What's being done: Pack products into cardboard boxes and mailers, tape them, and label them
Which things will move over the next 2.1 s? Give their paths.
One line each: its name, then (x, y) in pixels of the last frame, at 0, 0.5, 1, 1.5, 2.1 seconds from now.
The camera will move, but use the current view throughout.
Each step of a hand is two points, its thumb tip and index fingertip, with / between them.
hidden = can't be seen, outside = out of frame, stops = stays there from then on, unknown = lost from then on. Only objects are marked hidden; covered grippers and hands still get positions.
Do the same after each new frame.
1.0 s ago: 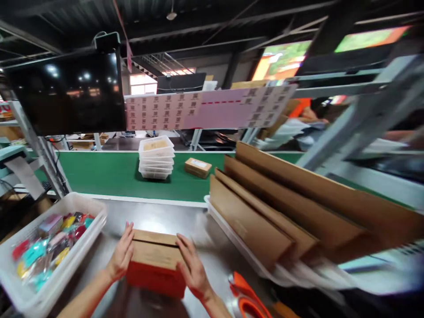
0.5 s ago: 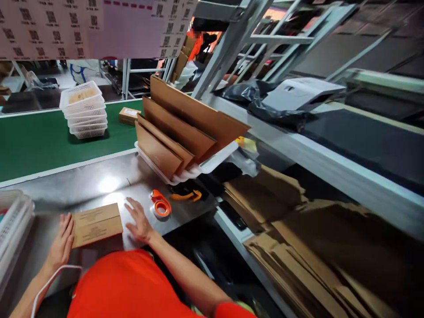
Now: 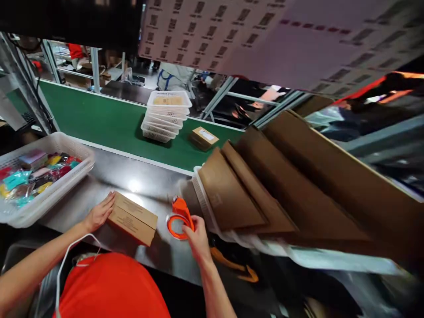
small cardboard box: (132, 220) (124, 219) (120, 219) stops
orange tape dispenser: (180, 220) (138, 221) (136, 221) (137, 221) (126, 218)
left hand: (110, 208)/(117, 198) (112, 207)/(117, 203) (130, 202)/(129, 210) unknown
right hand: (182, 225)/(183, 213) (153, 233)/(138, 213) (152, 231)/(138, 214) (151, 236)/(137, 216) (139, 232)/(127, 212)

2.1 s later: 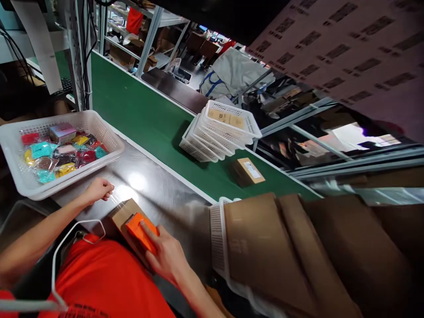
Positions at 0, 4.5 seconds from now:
orange tape dispenser: (142, 233) (177, 231)
small pastel product box: (62, 133) (121, 176)
left hand: (118, 188)/(112, 191) (106, 186)/(123, 159)
right hand: (151, 251)/(141, 222) (109, 188)/(139, 168)

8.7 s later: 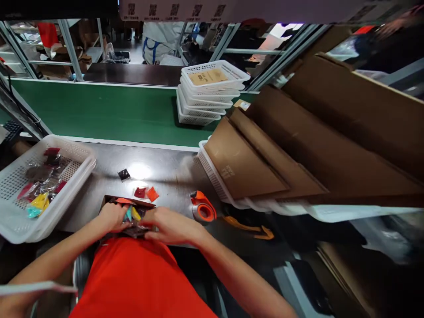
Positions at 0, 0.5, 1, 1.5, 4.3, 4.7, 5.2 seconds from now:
small cardboard box: (129, 219) (128, 218) (125, 216) (124, 210) stops
white perforated plastic basket: (40, 187) (40, 187) (40, 187) (40, 187) (80, 181) (76, 182) (71, 183)
left hand: (130, 222)/(128, 204) (122, 223)/(131, 211) (119, 214)/(125, 208) (124, 171)/(127, 170) (44, 204)/(50, 203) unknown
right hand: (143, 237)/(138, 233) (135, 221)/(130, 209) (132, 218)/(130, 216) (147, 181)/(155, 175) unknown

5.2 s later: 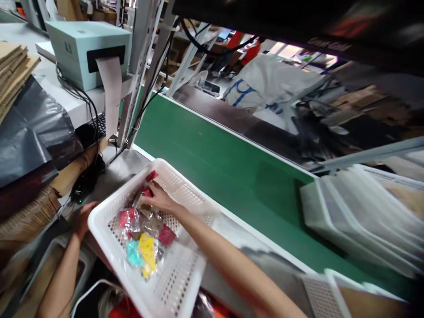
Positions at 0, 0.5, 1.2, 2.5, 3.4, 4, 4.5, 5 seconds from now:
small cardboard box: (212, 308) (212, 308) (212, 308) (212, 308) outside outside outside outside
bunch of teal, yellow and brown packets: (142, 252) (153, 278) (146, 273) outside outside (185, 316) stops
red packet in clear wrap: (128, 219) (128, 219) (130, 233) (155, 217) (132, 210) (126, 214) (121, 219) (122, 228)
red packet in clear wrap: (166, 235) (166, 235) (166, 235) (166, 235) (166, 235) (166, 235) (166, 235) (163, 208)
right hand: (140, 198)/(144, 181) (146, 260)/(135, 247) (153, 279)/(135, 214) outside outside outside (207, 286)/(204, 271) (166, 224)/(165, 213)

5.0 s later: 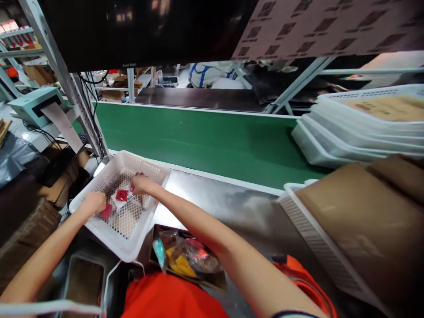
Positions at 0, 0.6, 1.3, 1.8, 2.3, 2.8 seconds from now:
small cardboard box: (187, 257) (187, 257) (187, 257) (186, 262) (175, 259) (177, 258)
red packet in clear wrap: (106, 211) (104, 187) hidden hidden hidden hidden
red packet in clear wrap: (133, 186) (160, 192) (213, 205) hidden hidden hidden
red packet in clear wrap: (122, 195) (117, 194) (190, 190) hidden hidden hidden
left hand: (102, 201)/(101, 204) (93, 190)/(100, 189) (175, 251)/(175, 245) (172, 260)/(178, 244) (169, 266)/(173, 243) (163, 249)/(166, 250)
right hand: (134, 195)/(133, 189) (120, 192)/(123, 192) (208, 214)/(207, 199) (192, 269)/(190, 249) (182, 266)/(185, 250) (188, 259)/(185, 245)

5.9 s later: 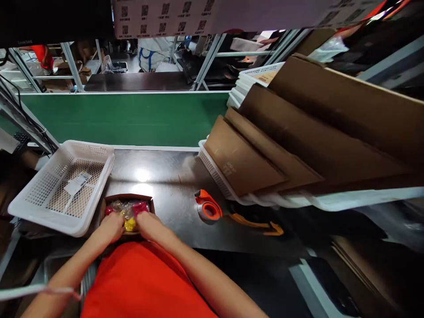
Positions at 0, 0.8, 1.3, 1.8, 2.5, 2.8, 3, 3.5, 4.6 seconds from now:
small cardboard box: (129, 216) (131, 214) (132, 217) (133, 219) (147, 215) (157, 218) (158, 217) (152, 219) hidden
orange tape dispenser: (208, 207) (208, 207) (208, 207) (208, 207) (208, 207) (206, 204) (207, 210) (161, 220) (169, 219)
left hand: (124, 226)/(123, 226) (131, 218)/(125, 209) (125, 216)/(130, 208) (133, 234)/(131, 204) (146, 233)/(150, 204) (145, 226)/(151, 202) (146, 225)/(153, 201) (144, 227)/(153, 202) unknown
right hand: (141, 224)/(139, 227) (141, 218)/(143, 216) (144, 216)/(145, 196) (142, 233)/(134, 205) (147, 231)/(150, 203) (205, 206)/(210, 198) (213, 213)/(215, 209) (175, 228)/(160, 214) (182, 227)/(165, 214)

